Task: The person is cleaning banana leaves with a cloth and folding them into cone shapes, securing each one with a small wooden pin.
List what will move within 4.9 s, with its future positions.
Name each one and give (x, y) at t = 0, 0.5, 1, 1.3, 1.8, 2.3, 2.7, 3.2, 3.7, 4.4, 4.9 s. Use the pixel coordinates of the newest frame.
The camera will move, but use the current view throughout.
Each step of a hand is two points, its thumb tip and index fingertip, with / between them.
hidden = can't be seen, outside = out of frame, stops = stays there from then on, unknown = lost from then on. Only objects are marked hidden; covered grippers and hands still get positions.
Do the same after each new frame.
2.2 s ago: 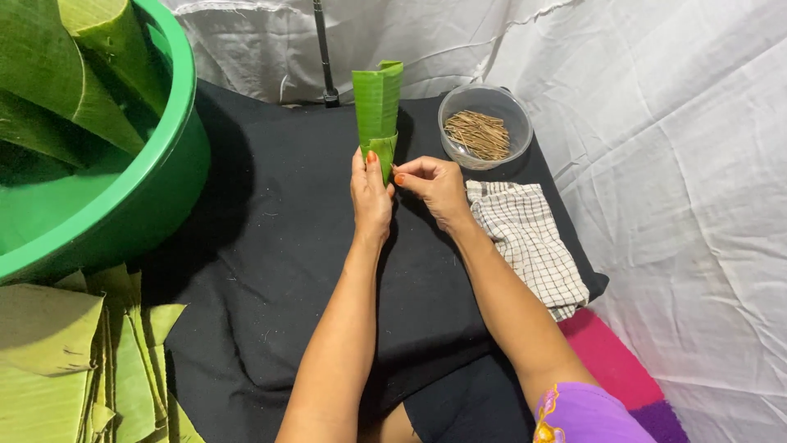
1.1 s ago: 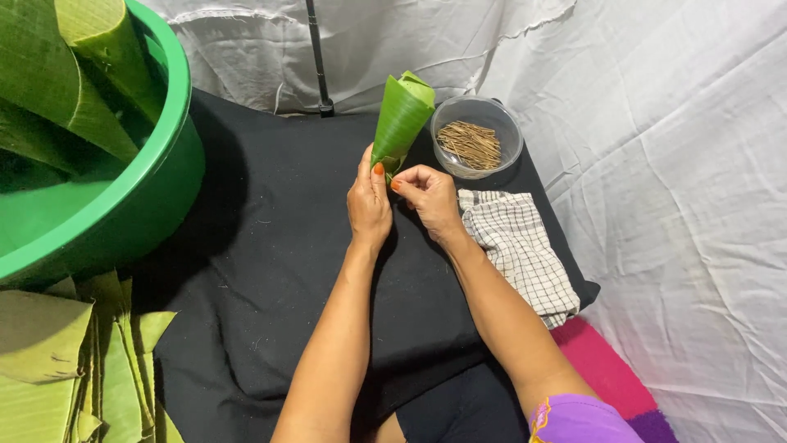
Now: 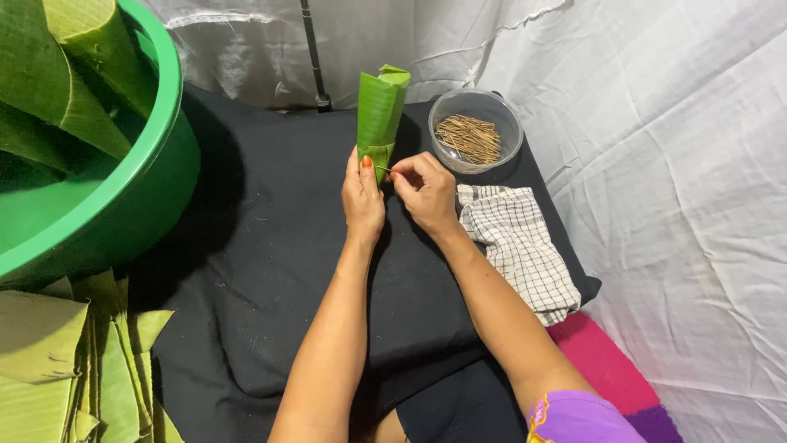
banana leaf cone: (380, 121) (402, 116) (413, 118) (407, 113) (391, 122) (395, 124) (399, 124) (388, 123) (389, 120) (437, 154) (395, 158)
left hand: (364, 160)/(362, 143) (378, 164)/(369, 135) (385, 168)/(380, 141) (380, 162)/(382, 141) (373, 159)/(375, 140) (369, 159)/(383, 146) (373, 162)/(384, 145) (366, 155)/(386, 153) (368, 155)/(386, 149) (400, 208)/(397, 159) (337, 175)/(338, 129)
right hand: (391, 174)/(393, 171) (391, 182)/(391, 177) (393, 181)/(391, 176) (391, 177)/(392, 172) (382, 177)/(387, 169) (386, 175)/(389, 169) (384, 175)/(390, 168) (403, 158)/(415, 137) (384, 175)/(404, 141) (484, 134)/(457, 104) (422, 164)/(423, 149)

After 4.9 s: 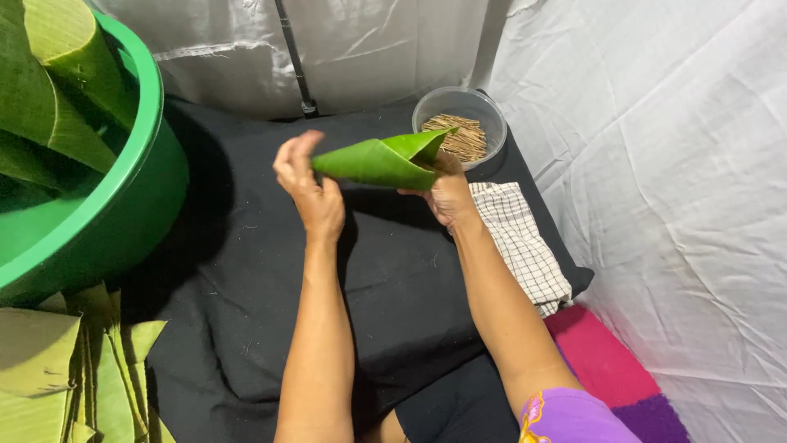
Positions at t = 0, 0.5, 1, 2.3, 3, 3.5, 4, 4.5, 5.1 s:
banana leaf cone: (384, 161) (354, 184) (361, 186) (366, 180) (330, 234) (292, 291) (296, 310) (284, 333) (296, 320)
small wooden pin: hidden hidden hidden hidden hidden (222, 275) (237, 284) hidden hidden
left hand: (327, 180)/(325, 135) (296, 161)/(294, 155) (301, 162)/(301, 160) (298, 163)/(292, 160) (232, 226)/(233, 204) (189, 250)/(202, 239) (221, 248)/(232, 234) (179, 274)/(194, 245) (162, 314)/(169, 289)
right hand: (410, 166)/(410, 151) (381, 168)/(382, 150) (392, 164)/(392, 162) (411, 152)/(417, 139) (404, 218)/(388, 184) (323, 288)/(317, 250) (334, 314)/(287, 312) (307, 341)/(288, 322) (375, 309)/(337, 285)

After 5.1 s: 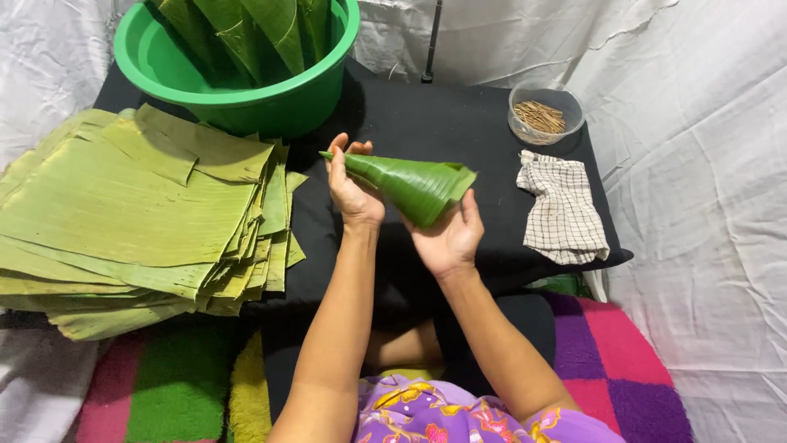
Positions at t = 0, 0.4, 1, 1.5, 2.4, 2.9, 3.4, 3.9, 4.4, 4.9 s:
banana leaf cone: (412, 183) (440, 182) (431, 196) (458, 212) (459, 203) (424, 222) (422, 206) (442, 169) (400, 141) (342, 33)
small wooden pin: hidden hidden hidden hidden (417, 193) (410, 186) (404, 179) (398, 174) (356, 142) (291, 56)
left hand: (334, 149)/(340, 138) (362, 169)/(362, 162) (363, 175)/(354, 157) (381, 179)/(382, 161) (381, 181)/(384, 160) (391, 190)/(388, 176) (400, 198)/(404, 190) (364, 169)/(352, 159) (309, 141)/(304, 132) (258, 66)/(261, 55)
right hand: (471, 188)/(446, 169) (479, 171)/(478, 148) (477, 189)/(464, 170) (489, 188)/(474, 167) (491, 211)/(501, 183) (450, 226)/(461, 189) (458, 209)/(462, 182) (494, 175)/(481, 165) (474, 139)/(449, 126) (416, 4)/(398, 1)

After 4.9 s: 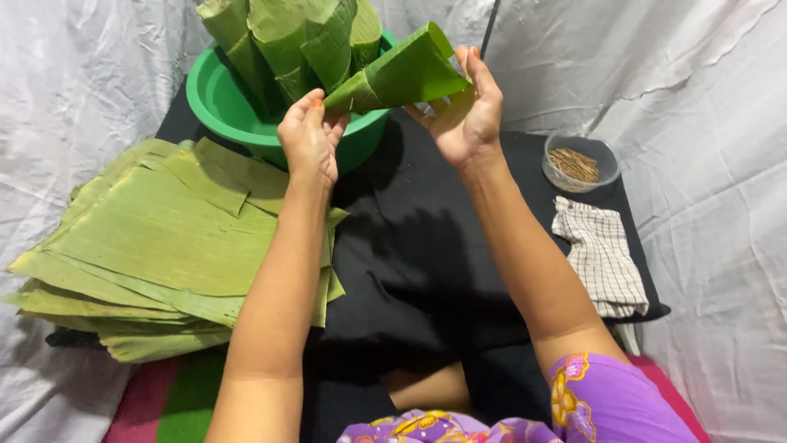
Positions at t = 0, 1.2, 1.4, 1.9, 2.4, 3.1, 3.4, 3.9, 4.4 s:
banana leaf cone: (400, 76) (386, 38) (386, 39) (385, 39) (388, 37) (371, 37) stops
green plastic basin: (289, 105) (289, 105) (289, 105) (289, 105) (289, 105) (289, 105) (289, 105) (295, 88) (294, 85)
left hand: (316, 102)/(319, 92) (387, 71)/(382, 68) (386, 70)/(376, 67) (384, 68)/(375, 60) (382, 73)/(369, 45) (350, 93)/(351, 80) (293, 114)/(294, 115) (221, 112)/(203, 113) (238, 118)/(229, 128)
right hand: (475, 55)/(457, 51) (396, 6)/(390, 13) (394, 14)/(391, 16) (396, 22)/(396, 18) (395, 26)/(399, 16) (370, 67)/(371, 35) (341, 128)/(335, 103) (378, 90)/(411, 70) (389, 72)/(399, 66)

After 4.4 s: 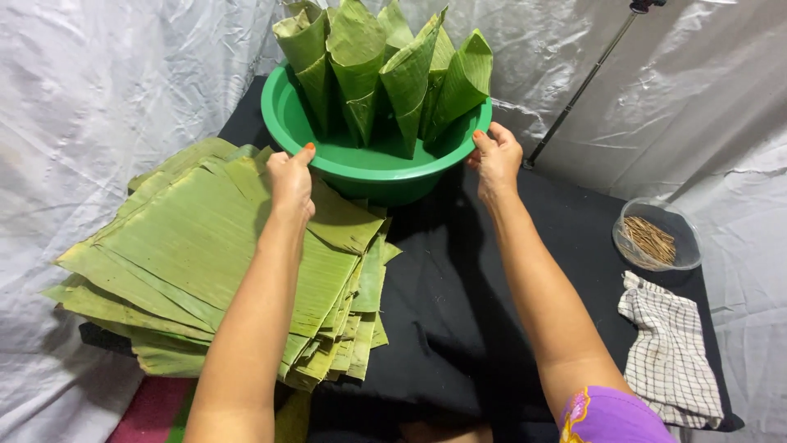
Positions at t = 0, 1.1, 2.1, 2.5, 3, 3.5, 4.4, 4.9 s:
green plastic basin: (376, 126) (386, 130) (400, 144) stops
flat banana leaf sheet: (221, 240) (221, 240) (221, 240) (221, 240) (221, 240) (245, 247) (244, 263) (258, 274)
left hand: (313, 149)/(301, 155) (311, 156)/(311, 169) (295, 283)/(287, 262) (314, 268)/(324, 250) (228, 288)/(245, 268) (201, 276)/(165, 253) (181, 280)/(146, 270) (167, 277)/(127, 273)
right hand: (476, 129)/(487, 123) (454, 160)/(456, 149) (358, 247)/(348, 241) (333, 266)/(311, 256) (323, 345)/(303, 305) (328, 315)/(314, 310) (327, 330)/(319, 324) (351, 337)/(336, 342)

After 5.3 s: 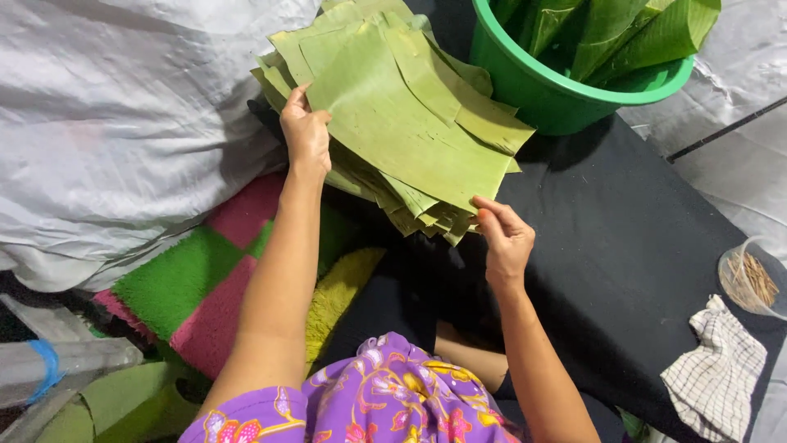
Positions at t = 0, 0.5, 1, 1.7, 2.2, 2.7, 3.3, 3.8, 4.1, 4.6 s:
flat banana leaf sheet: (406, 127) (403, 134) (413, 142) (422, 124) (462, 145) (508, 173) (602, 213) (670, 264) (677, 275) (654, 281)
left hand: (330, 121)/(316, 81) (337, 137)/(326, 110) (335, 143)/(325, 119) (325, 111)/(321, 87) (354, 130)/(351, 108) (389, 156)/(402, 134) (479, 181)/(497, 161) (543, 216)/(565, 182) (556, 230)/(579, 198) (542, 240)/(569, 225)
right hand: (477, 210)/(478, 197) (489, 210)/(492, 212) (496, 214)/(500, 208) (486, 225)/(497, 205) (521, 248)/(535, 228) (556, 268)/(575, 248) (641, 316)/(664, 304) (708, 373)/(735, 367) (711, 376)/(738, 370) (702, 372)/(729, 364)

